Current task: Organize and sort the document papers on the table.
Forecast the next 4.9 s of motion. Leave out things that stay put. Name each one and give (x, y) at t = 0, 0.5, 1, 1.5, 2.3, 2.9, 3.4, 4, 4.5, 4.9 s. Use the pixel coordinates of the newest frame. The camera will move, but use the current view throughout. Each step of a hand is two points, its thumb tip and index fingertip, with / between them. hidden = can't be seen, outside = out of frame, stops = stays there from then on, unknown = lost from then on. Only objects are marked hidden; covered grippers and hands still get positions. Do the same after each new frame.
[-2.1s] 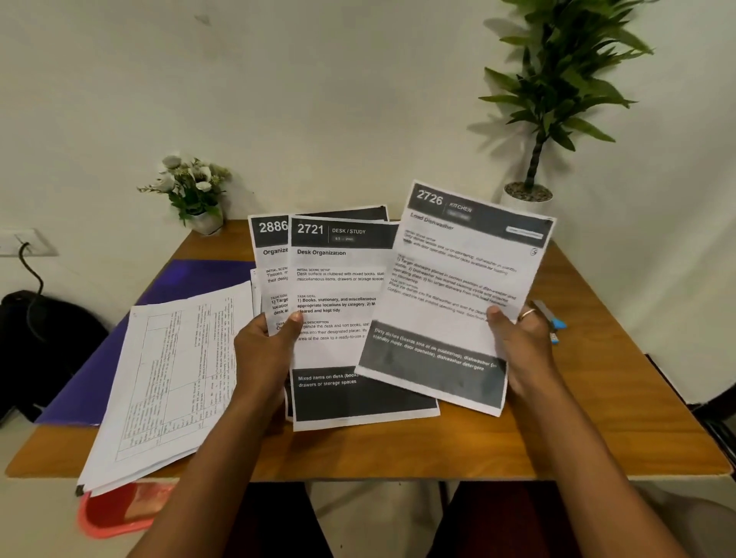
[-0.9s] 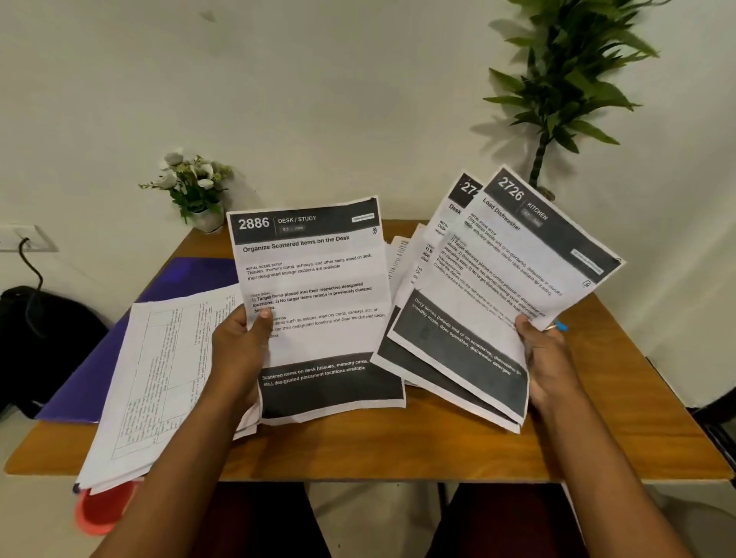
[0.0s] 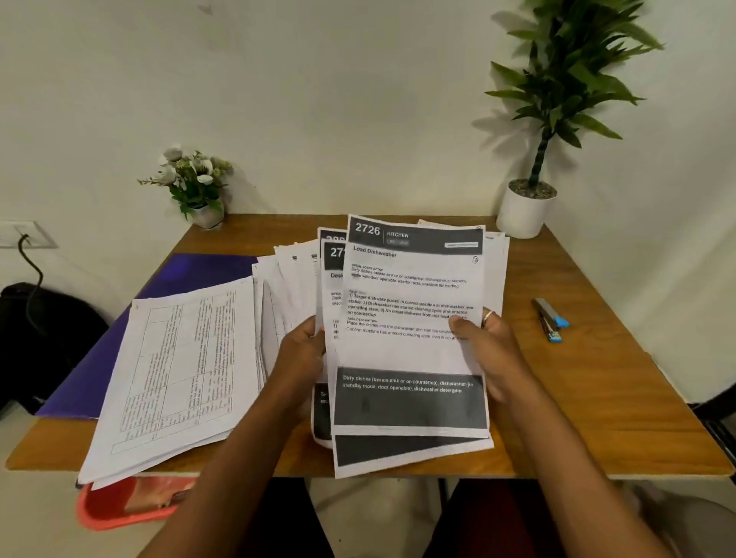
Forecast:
2726 Kitchen printed sheet: (412, 322) (388, 392) (416, 316) (401, 281) (522, 369) (567, 376) (566, 374) (576, 375) stops
2721 Desk Organization printed sheet: (331, 328) (399, 520) (403, 446) hidden hidden hidden hidden hidden hidden hidden
white makeup mirror task sheet marked 3: (492, 267) (492, 267) (492, 267) (492, 267) (492, 267) (492, 267) (492, 267) (483, 262) (477, 260) (417, 274)
left hand: (334, 320)/(348, 316) (355, 369)/(353, 357) (353, 315)/(359, 306) (361, 319)/(354, 304) (471, 356)/(472, 347) (523, 368)/(522, 363) (459, 339)/(447, 322) (420, 287)/(389, 279) (397, 271)/(392, 278) (344, 275)/(334, 255)
right hand: (450, 321)/(447, 308) (413, 383)/(406, 352) (444, 332)/(445, 302) (428, 324)/(434, 308) (565, 361)/(565, 341) (598, 369)/(621, 340) (571, 345)/(623, 313) (507, 339)/(515, 315) (479, 336)/(472, 324) (458, 331)/(455, 315)

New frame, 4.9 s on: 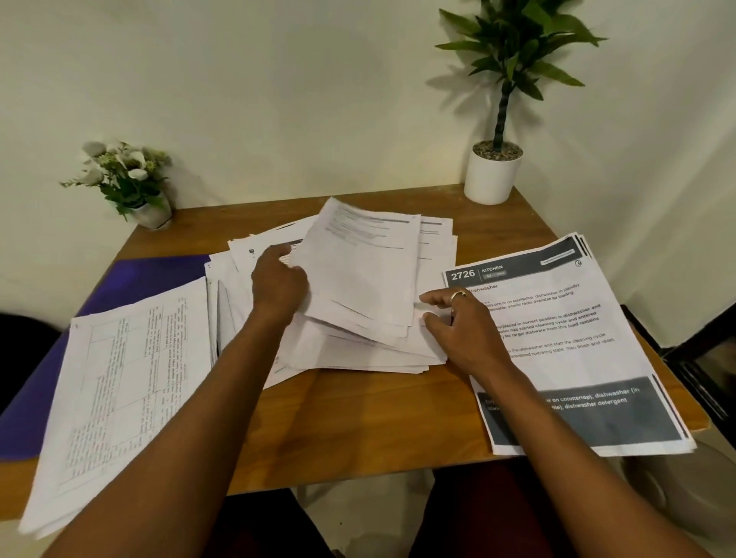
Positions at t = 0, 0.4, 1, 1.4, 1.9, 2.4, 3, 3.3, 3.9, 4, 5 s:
white makeup mirror task sheet marked 3: (359, 265) (329, 302) (317, 299) (344, 283) (292, 327) (312, 373) (340, 381) (341, 383) (331, 384) (328, 383) (305, 388)
white task sheet marked 2: hidden hidden hidden hidden hidden (315, 247) (315, 247) (315, 247) (315, 247) (315, 247) (292, 244)
left hand: (299, 266)/(287, 245) (305, 353)/(287, 318) (335, 350)/(305, 324) (297, 336)/(275, 314) (303, 351)/(303, 342) (288, 346)/(296, 336) (300, 354)/(310, 358) (299, 357)/(312, 355) (291, 359)/(300, 339) (290, 358)/(296, 342) (288, 359)/(292, 332)
right hand: (426, 312)/(421, 297) (395, 328)/(397, 309) (392, 307)/(409, 275) (418, 348)/(411, 321) (394, 310)/(391, 290) (384, 334)/(379, 316) (403, 321)/(391, 313) (399, 330)/(391, 322) (400, 270)/(397, 267) (388, 268)/(391, 260) (373, 287)/(371, 287)

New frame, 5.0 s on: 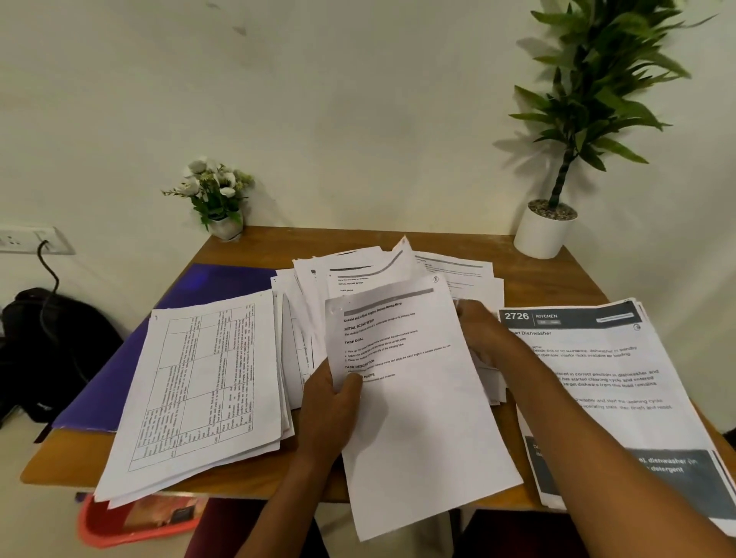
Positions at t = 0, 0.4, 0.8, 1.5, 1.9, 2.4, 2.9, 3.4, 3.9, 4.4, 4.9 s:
white makeup mirror task sheet marked 3: (414, 397) (391, 368) (397, 370) (440, 432) (420, 433) (426, 449) (427, 453) (427, 451) (421, 417) (413, 394) (416, 398)
white task sheet marked 2: (377, 270) (395, 232) (438, 265) (452, 306) (453, 308) (480, 342) (480, 344) (451, 316) (426, 291) (423, 270) (436, 278)
white task sheet marked 1: hidden hidden hidden (383, 296) (383, 296) (388, 313) (386, 310) (403, 291) (421, 261) (416, 257) (428, 264)
left hand: (354, 376)/(359, 351) (333, 353)/(321, 335) (334, 353)/(328, 335) (378, 378)/(381, 360) (360, 375)/(365, 362) (365, 377)/(380, 367) (368, 373)/(380, 366) (359, 372)/(371, 360) (354, 360)/(357, 349) (340, 350)/(339, 336) (345, 355)/(343, 339)
right hand: (434, 321)/(432, 320) (457, 315)/(455, 317) (460, 366)/(454, 364) (461, 389)/(455, 371) (464, 317)/(454, 319) (427, 321)/(444, 303) (434, 317)/(443, 303) (461, 305)/(455, 308) (492, 339)/(480, 335) (471, 366)/(461, 356) (486, 335)/(467, 333)

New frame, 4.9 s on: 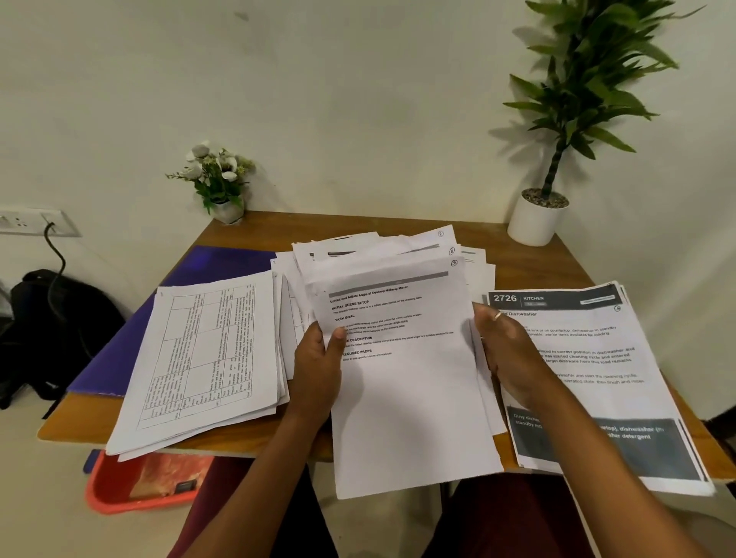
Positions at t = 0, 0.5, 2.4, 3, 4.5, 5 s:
white makeup mirror task sheet marked 3: (405, 368) (413, 398) (413, 453) (414, 461) hidden hidden
white task sheet marked 1: (416, 240) (410, 274) hidden hidden hidden hidden
white drink preparation task sheet: hidden (371, 261) (428, 272) (414, 290) hidden hidden
left hand: (340, 329)/(338, 315) (369, 349)/(370, 331) (330, 348)/(373, 338) (324, 319)/(334, 301) unknown
right hand: (472, 311)/(454, 309) (447, 355)/(438, 337) (483, 289)/(478, 280) (483, 296)/(474, 292) (458, 306)/(453, 308) (418, 295)/(428, 285)

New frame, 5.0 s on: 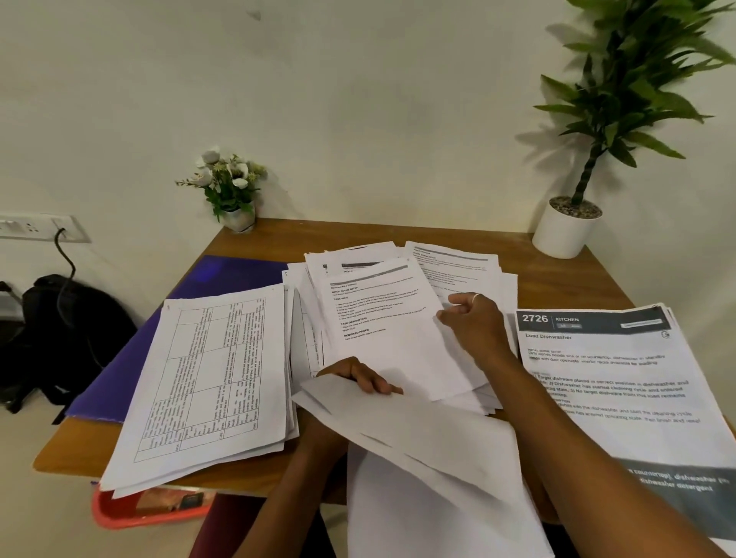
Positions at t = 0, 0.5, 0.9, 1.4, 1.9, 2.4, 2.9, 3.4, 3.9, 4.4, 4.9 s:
white makeup mirror task sheet marked 3: hidden (436, 501) (436, 452) (430, 402) (432, 396) (433, 415) (438, 470) (439, 475) (442, 471) (444, 472) (438, 470)
white task sheet with gray header: (397, 324) (424, 300) (474, 294) (488, 281) hidden hidden hidden hidden hidden hidden hidden
white packaging task sheet: (460, 274) (460, 274) (460, 274) (460, 274) (460, 274) (460, 274) (460, 274) (452, 296) (445, 299) (449, 297) (463, 307)
right hand: (438, 314)/(450, 302) (478, 300)/(470, 299) (531, 308)/(526, 306) (513, 328)/(501, 321) (487, 334)/(462, 343) (480, 325)/(464, 331) (458, 325)/(495, 309) (461, 328)/(489, 323) (472, 329)/(494, 314) (470, 326)/(482, 317) (483, 331)/(479, 310)

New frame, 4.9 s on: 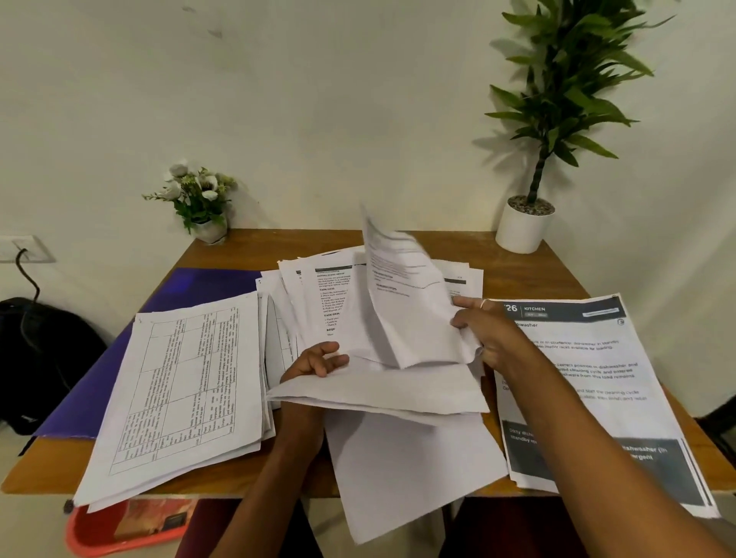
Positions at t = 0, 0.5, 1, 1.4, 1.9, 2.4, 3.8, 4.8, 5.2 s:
white makeup mirror task sheet marked 3: (408, 454) (401, 413) (401, 405) (399, 401) (396, 388) (404, 385) (411, 341) (371, 335) (381, 320)
white packaging task sheet: (414, 297) (415, 268) (417, 254) (376, 257) hidden hidden hidden hidden hidden
left hand: (327, 358)/(335, 373) (335, 380)/(336, 369) (332, 373)/(334, 362) (330, 367)/(330, 348) (324, 358)/(321, 337) (324, 353)/(318, 339) (354, 303)/(360, 291) (315, 306)/(311, 299) (335, 301)/(328, 290)
right hand: (450, 323)/(446, 304) (444, 314)/(456, 287) (448, 321)/(458, 302) (427, 352)/(433, 318) (426, 360)/(421, 342) (432, 357)/(427, 330) (463, 302)/(464, 278) (403, 308)/(409, 281) (415, 306)/(428, 288)

